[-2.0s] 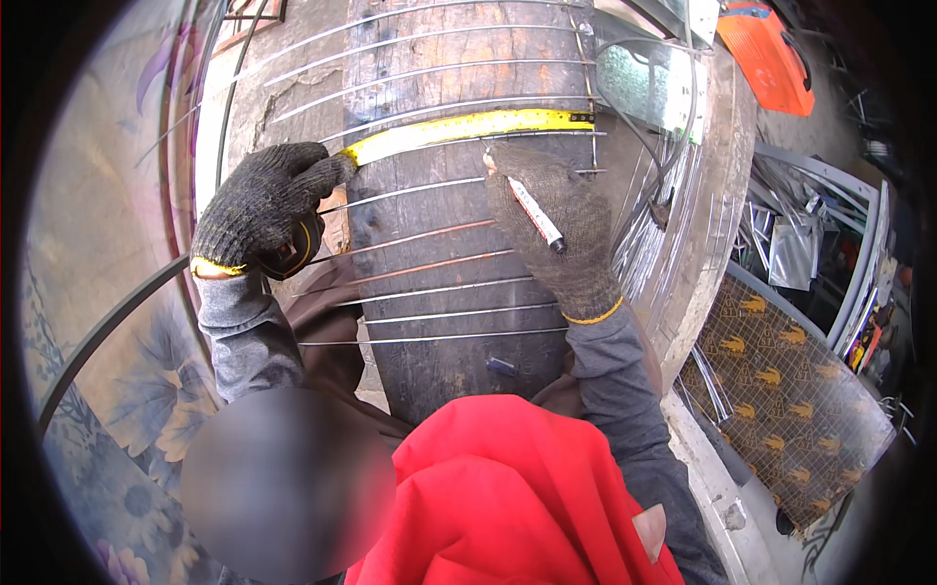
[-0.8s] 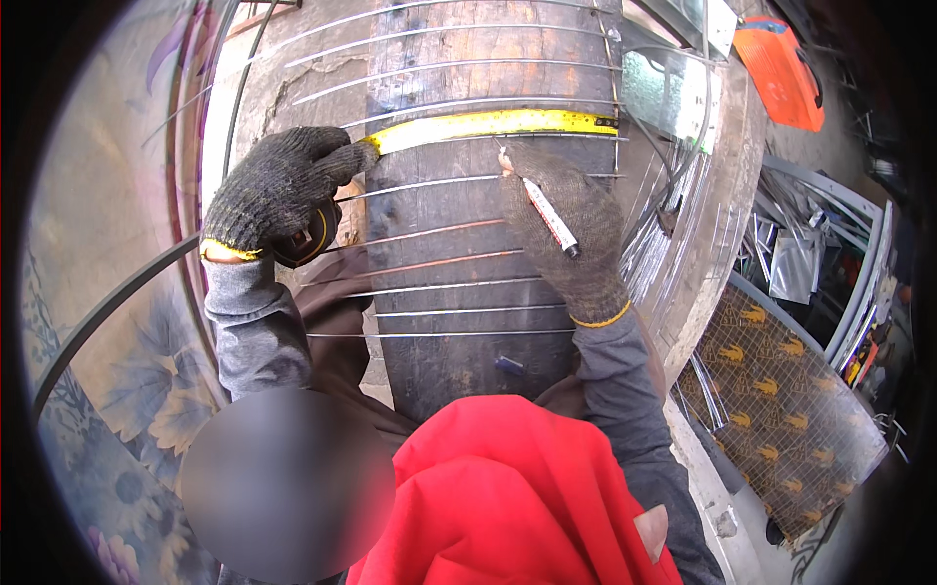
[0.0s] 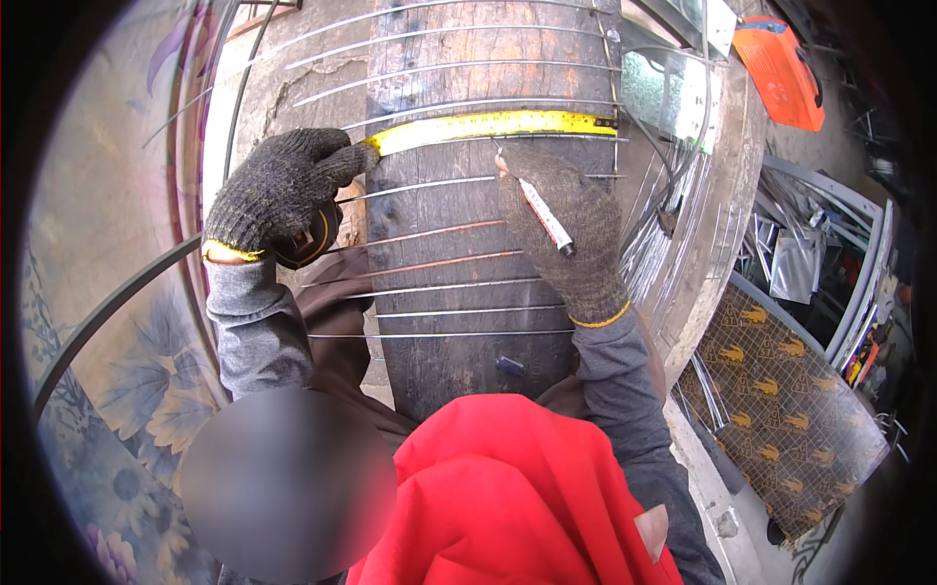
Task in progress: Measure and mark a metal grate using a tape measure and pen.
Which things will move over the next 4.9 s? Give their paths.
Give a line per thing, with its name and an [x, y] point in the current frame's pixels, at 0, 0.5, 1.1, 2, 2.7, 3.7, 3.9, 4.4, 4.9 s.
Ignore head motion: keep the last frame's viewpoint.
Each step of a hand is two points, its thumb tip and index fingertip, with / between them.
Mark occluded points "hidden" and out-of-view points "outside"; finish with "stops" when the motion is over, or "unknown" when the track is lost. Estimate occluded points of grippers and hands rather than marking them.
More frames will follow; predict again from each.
yellow and black tape measure: [309, 241] [311, 240] [315, 241] [303, 239] [281, 239] stops
white marker pen: [543, 214] [542, 219] [532, 216] [550, 211] [548, 213] [525, 220] stops
left hand: [345, 165]/[347, 161] [324, 182]/[367, 151] [365, 151]/[348, 159] [318, 186]/[351, 154] [335, 144]/[287, 164] [333, 163]/[286, 193] stops
right hand: [511, 196]/[507, 164] [508, 202]/[500, 164] [496, 198]/[491, 164] [505, 192]/[498, 159] [505, 194]/[501, 163] [486, 193]/[483, 167] [487, 194]/[484, 169] stops

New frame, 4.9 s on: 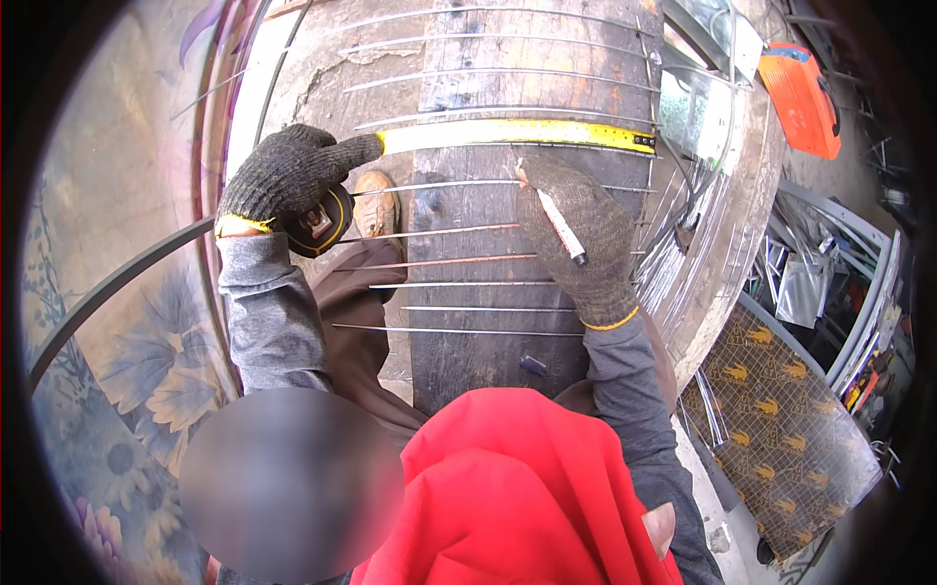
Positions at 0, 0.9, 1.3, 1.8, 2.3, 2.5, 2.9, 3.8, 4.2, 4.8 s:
white marker pen: [559, 222] [543, 225] [546, 225] [535, 225] stops
left hand: [374, 148]/[323, 178] [378, 149]/[327, 183] [378, 145]/[328, 186] [375, 147]/[327, 180] [380, 145]/[337, 165] [382, 143]/[336, 166] [375, 147]/[330, 175] [380, 144]/[337, 159] [378, 146]/[335, 170] [384, 144]/[335, 178]
right hand: [530, 204]/[524, 172] [522, 203]/[508, 173] [522, 205]/[511, 175] [504, 205]/[498, 171] [506, 205]/[499, 173] [504, 207]/[498, 172] [499, 204]/[492, 174] stops

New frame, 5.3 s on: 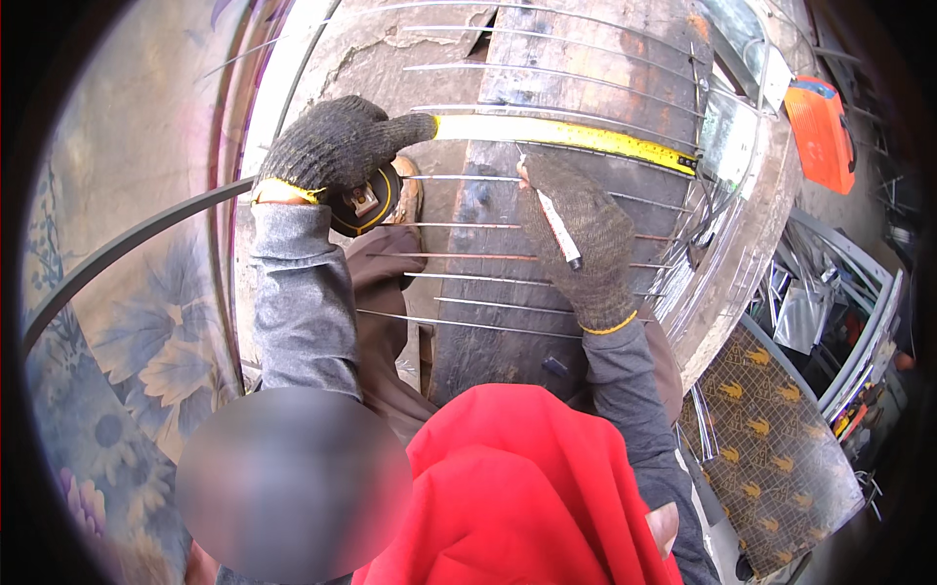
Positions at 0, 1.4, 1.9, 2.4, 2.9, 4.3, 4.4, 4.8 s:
yellow and black tape measure: [365, 200] [369, 202] [371, 201] [369, 202] [370, 201] [361, 201] [355, 198] [361, 160]
white marker pen: [556, 225] [548, 224] [547, 223] [542, 227] [531, 221] [776, 277] [782, 264] [749, 237]
left hand: [433, 128]/[375, 152] [435, 125]/[379, 140] [434, 130]/[375, 158] [428, 128]/[374, 159] [443, 124]/[380, 142] [435, 144]/[432, 140] [399, 139]/[409, 120] [413, 91]/[380, 116]
right hand: [526, 204]/[524, 169] [514, 201]/[515, 166] [514, 200]/[513, 164] [511, 204]/[511, 168] [502, 203]/[499, 164] [794, 210]/[790, 177] [807, 214]/[798, 179] [751, 181]/[751, 161]

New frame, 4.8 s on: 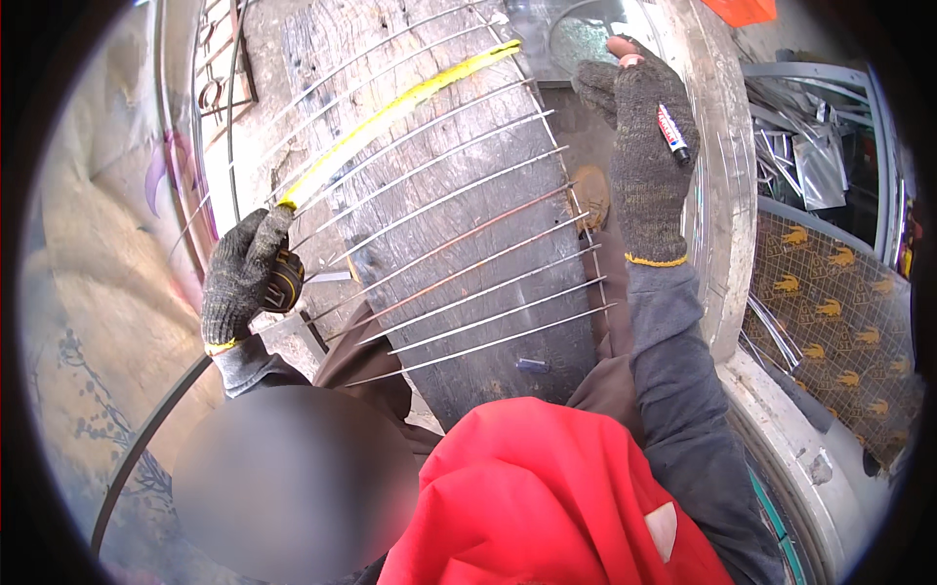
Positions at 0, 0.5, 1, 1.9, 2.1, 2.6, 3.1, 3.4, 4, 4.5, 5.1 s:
white marker pen: [669, 130] [653, 130] [621, 139] [594, 130] [592, 129] [600, 127] [588, 126] [587, 126] [570, 126] [573, 128] [576, 137]
right hand: [623, 70]/[620, 47] [610, 75]/[604, 52] [572, 86]/[566, 60] [547, 108]/[552, 91] [544, 112]/[547, 92] [547, 101]/[552, 92] [545, 106]/[547, 86] [542, 115]/[547, 90] [528, 118]/[534, 97] [529, 119]/[535, 95] [528, 129]/[532, 97]

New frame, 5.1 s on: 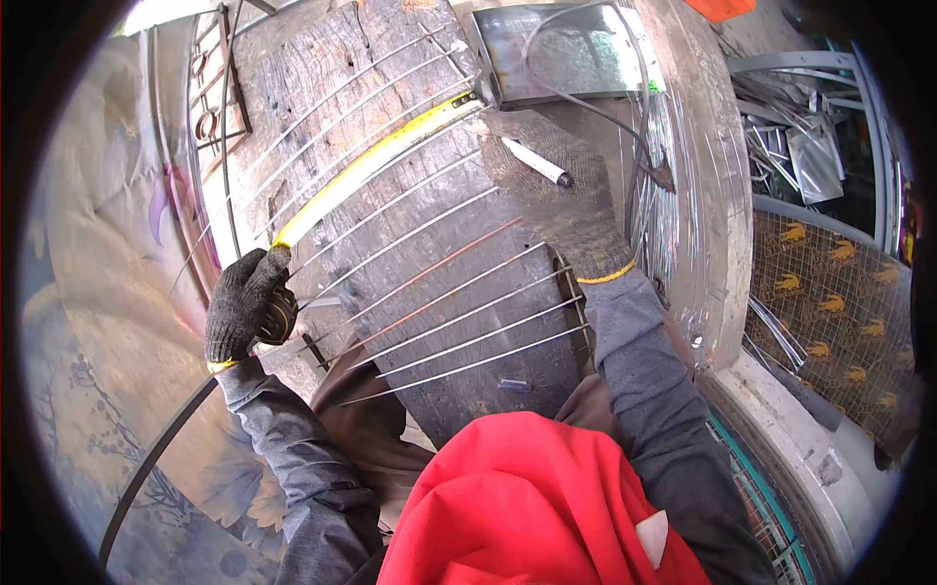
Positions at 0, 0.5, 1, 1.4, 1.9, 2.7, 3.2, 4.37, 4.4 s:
white marker pen: [534, 161] [533, 160] [542, 162] [516, 180] [523, 177] stops
right hand: [487, 159]/[489, 127] [487, 161]/[489, 129] [491, 165]/[485, 140] [476, 174]/[472, 139] stops

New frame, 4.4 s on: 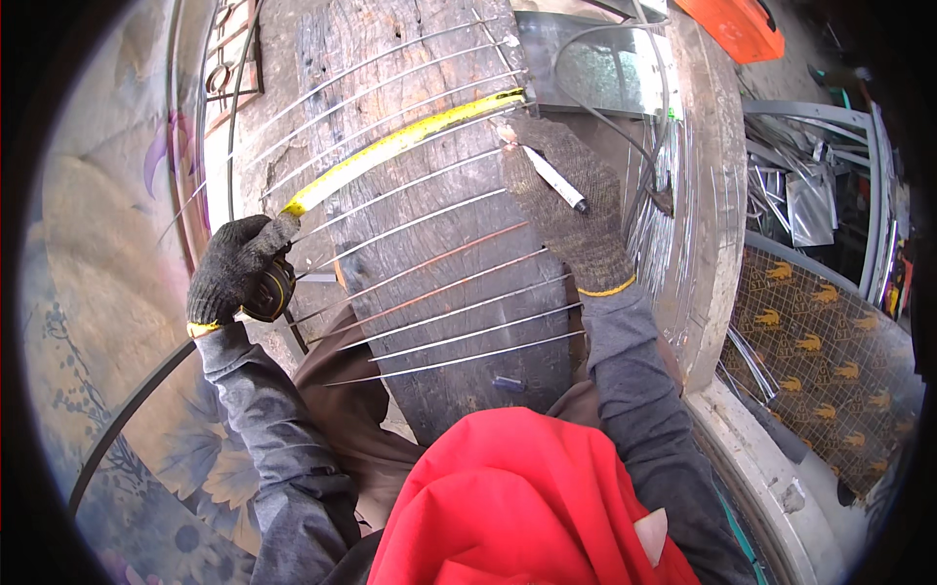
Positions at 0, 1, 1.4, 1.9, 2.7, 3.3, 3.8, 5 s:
left hand: [290, 221]/[276, 256] [276, 226]/[282, 206] [276, 228]/[282, 210] [277, 224]/[285, 217] stops

